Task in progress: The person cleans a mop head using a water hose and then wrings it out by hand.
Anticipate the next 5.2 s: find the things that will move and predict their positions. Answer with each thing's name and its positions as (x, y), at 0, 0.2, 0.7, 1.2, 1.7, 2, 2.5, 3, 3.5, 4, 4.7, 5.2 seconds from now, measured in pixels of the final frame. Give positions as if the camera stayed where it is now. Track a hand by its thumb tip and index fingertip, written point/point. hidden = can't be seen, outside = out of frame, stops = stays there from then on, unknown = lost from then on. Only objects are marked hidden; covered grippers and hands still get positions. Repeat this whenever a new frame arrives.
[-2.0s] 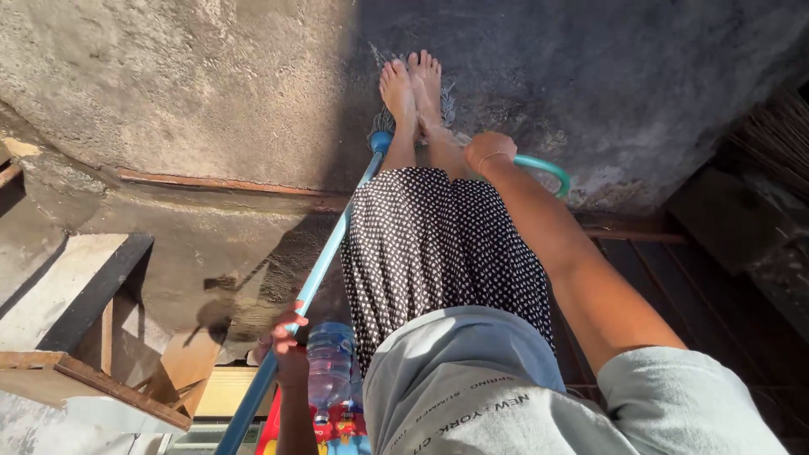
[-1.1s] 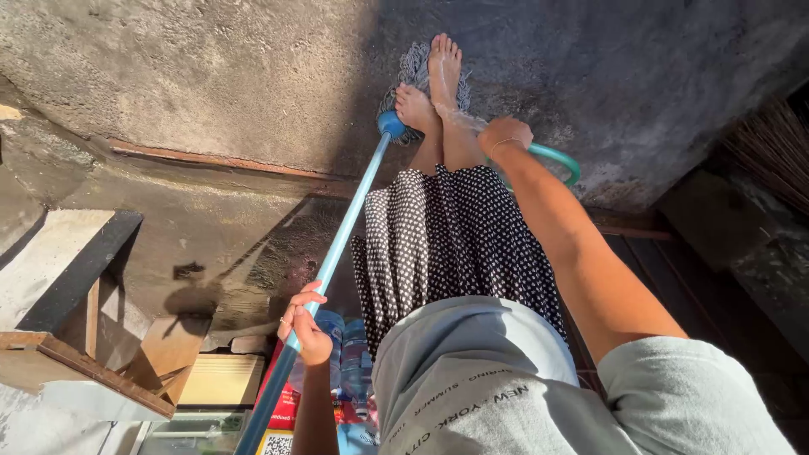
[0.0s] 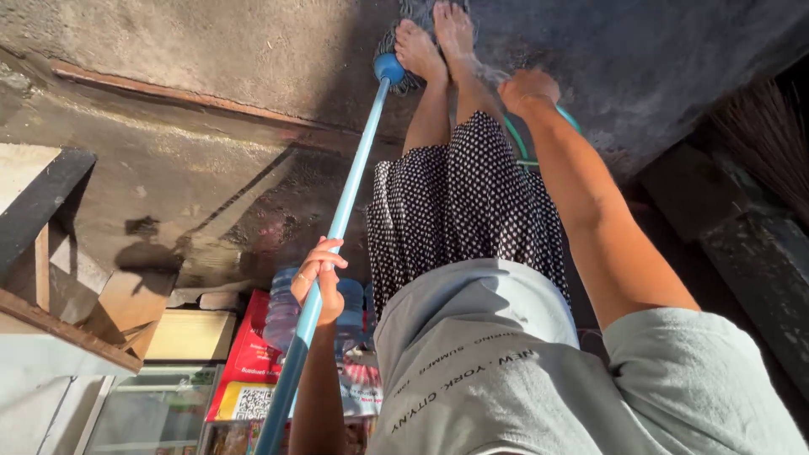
green water hose: (566, 118) (569, 127) (555, 133) (585, 117) (578, 111) (586, 110) (528, 143) (574, 114) (564, 131) (590, 131) (563, 142) (511, 131)
left hand: (323, 263)/(334, 274) (322, 265)/(330, 281) (308, 261)/(322, 275) (314, 274)/(336, 276) (318, 271)/(331, 290) (311, 270)/(324, 288) (304, 267)/(319, 280) (307, 267)/(322, 282) (321, 276)/(336, 287) (322, 273)/(339, 284) (312, 274)/(325, 282) (318, 261)/(330, 269)
right hand: (498, 87)/(516, 92) (503, 83)/(521, 86) (501, 85)/(511, 92) (514, 82)/(518, 86) (501, 87)/(506, 90) (504, 94)/(505, 95) (513, 74)/(525, 80) (502, 77)/(513, 80) (507, 99)/(514, 102) (519, 89)/(532, 91) (498, 105)/(500, 108) (515, 92)/(523, 96)

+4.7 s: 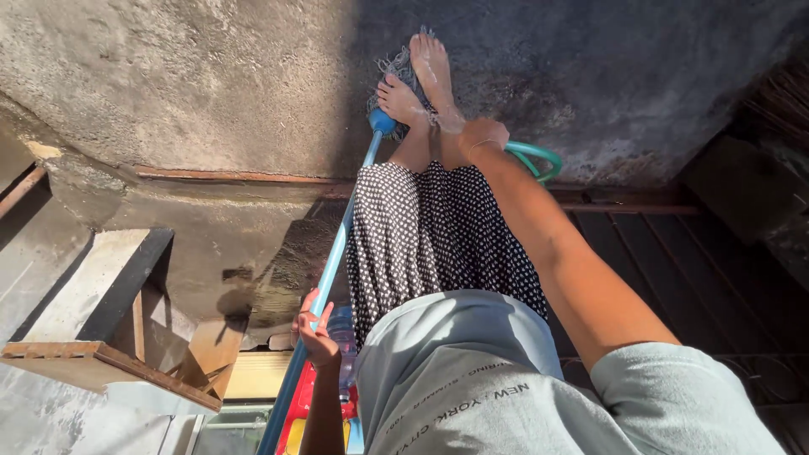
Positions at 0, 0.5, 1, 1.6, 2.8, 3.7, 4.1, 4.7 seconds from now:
string mop with blue handle: (338, 244) (332, 246) (330, 238) (337, 237) (340, 243) (337, 240) (324, 242) (323, 234)
green water hose: (542, 153) (487, 151) (528, 155) (534, 148) (545, 148) (545, 124) (522, 123) (538, 123)
left hand: (301, 311)/(315, 317) (299, 299)/(313, 306) (297, 296)/(311, 302) (305, 301)/(318, 308) (311, 305)/(322, 311) (314, 304)/(325, 305) (301, 302)/(311, 305) (297, 297)/(308, 299)
right hand: (470, 129)/(475, 131) (482, 115)/(495, 116) (466, 119)/(479, 119) (460, 109)/(479, 113) (475, 114)/(483, 113) (466, 109)/(476, 110) (451, 103)/(468, 104) (464, 103)/(479, 101)

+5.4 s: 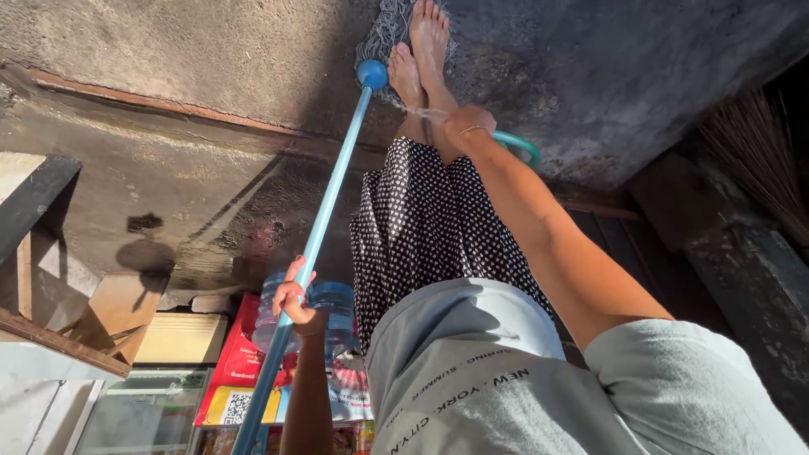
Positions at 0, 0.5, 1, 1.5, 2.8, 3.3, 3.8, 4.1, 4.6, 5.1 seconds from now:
string mop with blue handle: (326, 206) (328, 214) (330, 209) (306, 205) (299, 200) (298, 174) (338, 127) (326, 128) (328, 135) (332, 153)
green water hose: (522, 143) (517, 143) (510, 137) (494, 137) (523, 150) (517, 140) (517, 138) (526, 148) (531, 154) (514, 150)
left hand: (293, 286)/(301, 289) (303, 295)/(309, 295) (304, 286)/(311, 286) (275, 271)/(283, 271) (239, 273)/(260, 266) (261, 205)/(273, 214) (221, 151)/(230, 193) (122, 173)/(140, 200) (124, 218)/(144, 242) (153, 270)/(169, 283)
right hand: (450, 119)/(458, 123) (442, 126)/(453, 128) (445, 92)/(460, 101) (484, 86)/(500, 89) (468, 105)/(475, 112) (460, 88)/(470, 97) (460, 89)/(470, 97) (465, 97)/(474, 102) (475, 102)/(478, 108) (446, 108)/(452, 116)

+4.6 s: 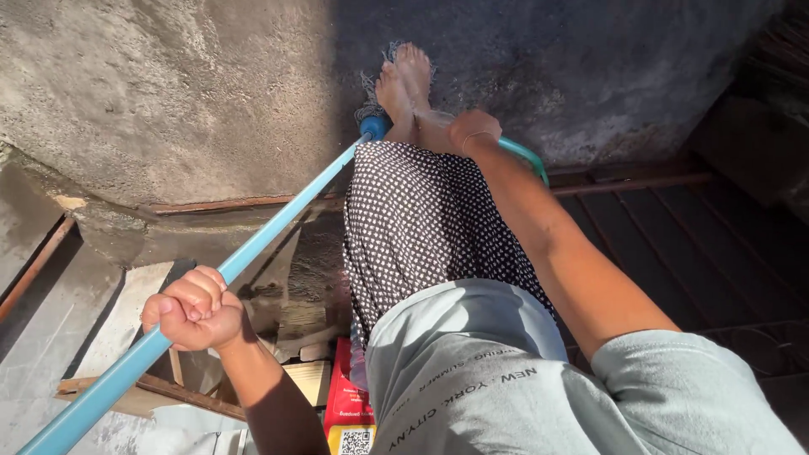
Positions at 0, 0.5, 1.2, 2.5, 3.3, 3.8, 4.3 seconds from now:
string mop with blue handle: (297, 205) (309, 215) (340, 234) (366, 321) (354, 270) (351, 254) (331, 254)
green water hose: (526, 153) (512, 152) (511, 160) (516, 175) (534, 166) (527, 156) (536, 158)
left hand: (163, 302)/(181, 315) (190, 333)/(205, 340) (311, 262)/(318, 264) (362, 370)/(354, 373) (333, 337)/(337, 349) (318, 336)/(322, 345) (285, 331)/(295, 343)
right hand: (455, 124)/(463, 127) (434, 136)/(446, 140) (454, 158)/(468, 163) (488, 195)/(497, 200) (497, 156)/(507, 165) (466, 148)/(479, 153) (469, 149)/(475, 153)

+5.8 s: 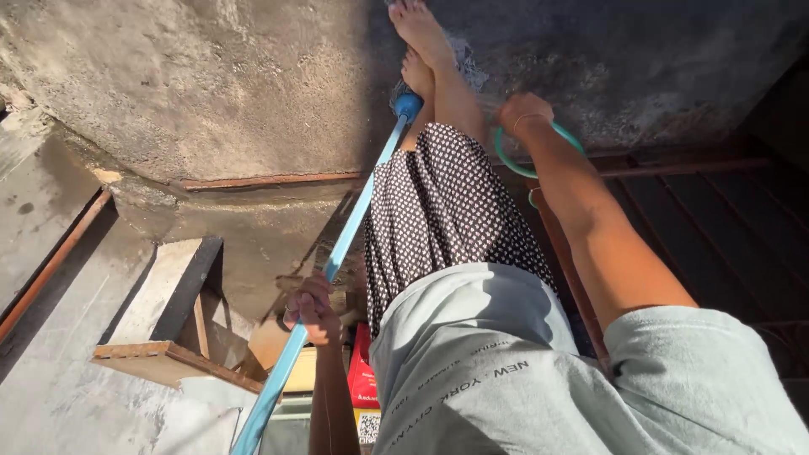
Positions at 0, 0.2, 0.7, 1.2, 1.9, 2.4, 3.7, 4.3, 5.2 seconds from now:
string mop with blue handle: (354, 221) (354, 217) (347, 218) (358, 208) (371, 221) (367, 220) (354, 213) (351, 219) (354, 202)
green water hose: (562, 133) (503, 158) (499, 168) (567, 138) (568, 141) (550, 114) (567, 132) (540, 112) (568, 123)
left hand: (302, 299)/(314, 311) (302, 293)/(313, 306) (294, 291)/(307, 305) (300, 298)/(313, 310) (330, 302)/(344, 305) (326, 320)/(341, 328) (317, 298)/(332, 300) (322, 301)/(329, 302) (298, 298)/(308, 306)
right hand: (498, 111)/(511, 113) (495, 97)/(513, 107) (493, 108)/(514, 111) (495, 116)/(508, 118) (491, 107)/(504, 109) (474, 112)/(486, 112) (502, 99)/(512, 101) (489, 88)/(507, 87) (494, 97)/(508, 100)

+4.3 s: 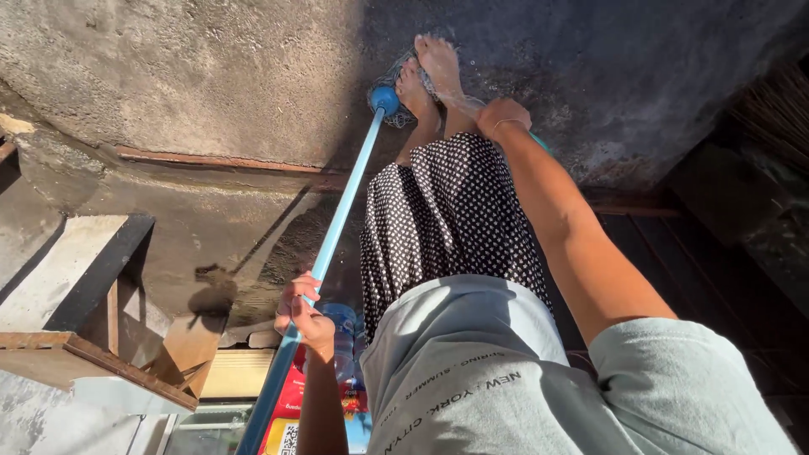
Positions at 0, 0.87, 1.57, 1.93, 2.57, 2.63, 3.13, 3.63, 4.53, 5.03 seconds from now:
string mop with blue handle: (341, 214) (341, 197) (348, 188) (355, 201) (389, 218) (394, 230) (329, 350) (303, 371) (375, 365) (394, 399)
green water hose: (538, 140) (556, 155) (553, 147) (548, 162) (517, 241) (462, 354) stops
left hand: (301, 295)/(306, 296) (271, 289)/(279, 299) (266, 264)/(277, 277) (272, 270)/(279, 285) (336, 239)/(347, 249) (345, 246)/(356, 256) outside (147, 445)/(149, 445) (377, 355)/(397, 347) (376, 407)/(403, 402)
right hand: (481, 107)/(496, 110) (484, 117)/(494, 122) (475, 143)/(479, 147) (480, 161)/(476, 176) (603, 253)/(588, 245) (608, 254)/(593, 247) (483, 231)/(437, 207) (430, 315)/(405, 288) (375, 387)/(384, 366) (450, 330)/(433, 319)

